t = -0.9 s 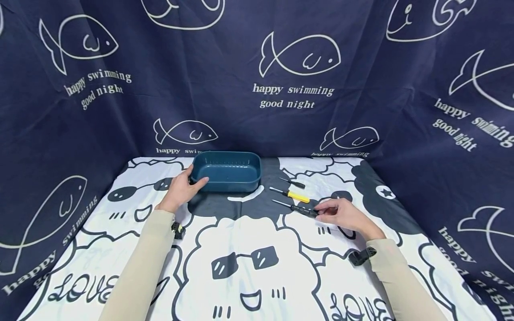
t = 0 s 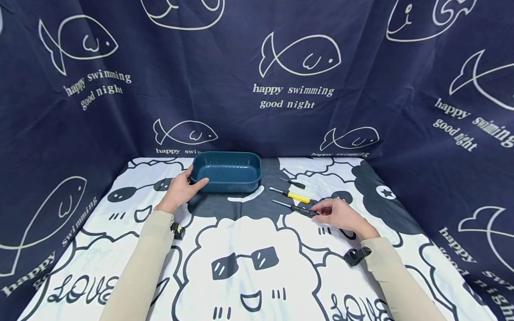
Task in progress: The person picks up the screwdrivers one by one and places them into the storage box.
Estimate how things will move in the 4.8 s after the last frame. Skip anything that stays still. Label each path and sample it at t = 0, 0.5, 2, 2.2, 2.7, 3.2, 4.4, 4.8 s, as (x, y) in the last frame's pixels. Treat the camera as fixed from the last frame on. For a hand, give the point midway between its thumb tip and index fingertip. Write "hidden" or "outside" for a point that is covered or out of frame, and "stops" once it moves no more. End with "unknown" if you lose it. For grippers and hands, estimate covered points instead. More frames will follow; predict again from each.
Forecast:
large black screwdriver: (298, 209) (298, 209) (294, 189) (292, 185) (284, 180) (275, 174) (251, 167) (241, 166)
right hand: (318, 216) (318, 215) (315, 195) (312, 192) (303, 186) (295, 181) (270, 173) (259, 171)

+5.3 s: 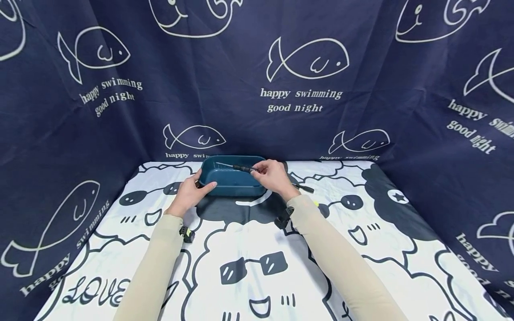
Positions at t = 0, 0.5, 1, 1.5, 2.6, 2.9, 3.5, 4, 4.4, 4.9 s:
large black screwdriver: (239, 168) (236, 166) (236, 167) (237, 182) stops
right hand: (256, 171) (252, 170) (252, 170) (250, 170) (269, 170) (280, 177) (300, 182) (310, 185) (312, 190) (314, 195)

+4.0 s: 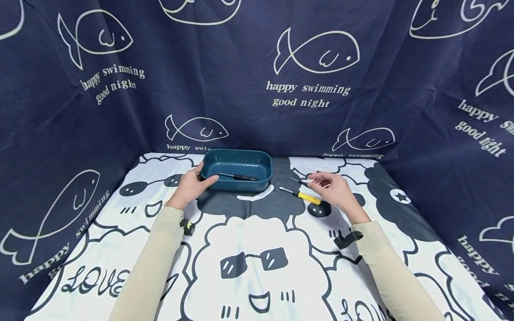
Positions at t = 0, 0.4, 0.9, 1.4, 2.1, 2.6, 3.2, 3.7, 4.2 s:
right hand: (314, 182) (315, 187) (317, 192) (317, 196) (316, 200) (316, 201) (316, 200) (317, 197) (318, 195)

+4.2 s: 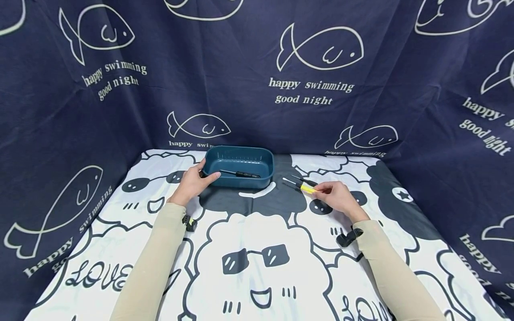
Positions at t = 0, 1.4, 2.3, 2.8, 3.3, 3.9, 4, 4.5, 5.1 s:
yellow-handled screwdriver: (304, 187) (307, 177) (300, 165) (292, 160) (281, 155) (271, 153) (269, 152) (259, 152) (252, 152)
right hand: (320, 192) (322, 183) (314, 170) (305, 165) (295, 160) (285, 158) (283, 158) (273, 157) (265, 157)

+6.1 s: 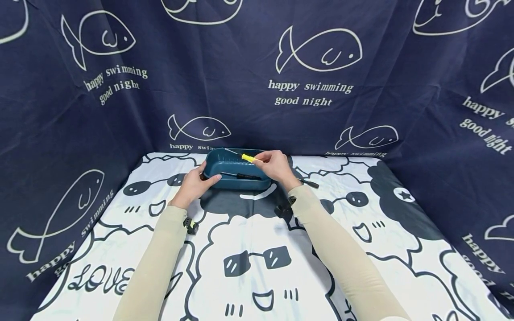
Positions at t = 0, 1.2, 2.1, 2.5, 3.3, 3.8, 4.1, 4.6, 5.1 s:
yellow-handled screwdriver: (246, 157) (243, 161) (240, 162) (241, 171) hidden hidden hidden hidden hidden
right hand: (259, 162) (255, 165) (253, 165) (252, 164) (264, 156) (276, 159) (283, 161) (302, 162) (313, 166)

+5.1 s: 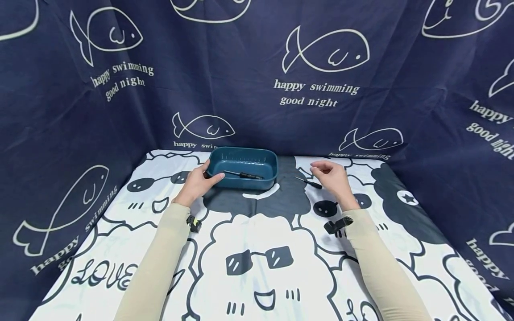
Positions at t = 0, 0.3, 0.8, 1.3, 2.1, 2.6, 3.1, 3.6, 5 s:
right hand: (317, 166) (320, 170) (322, 175) (323, 179) (322, 183) stops

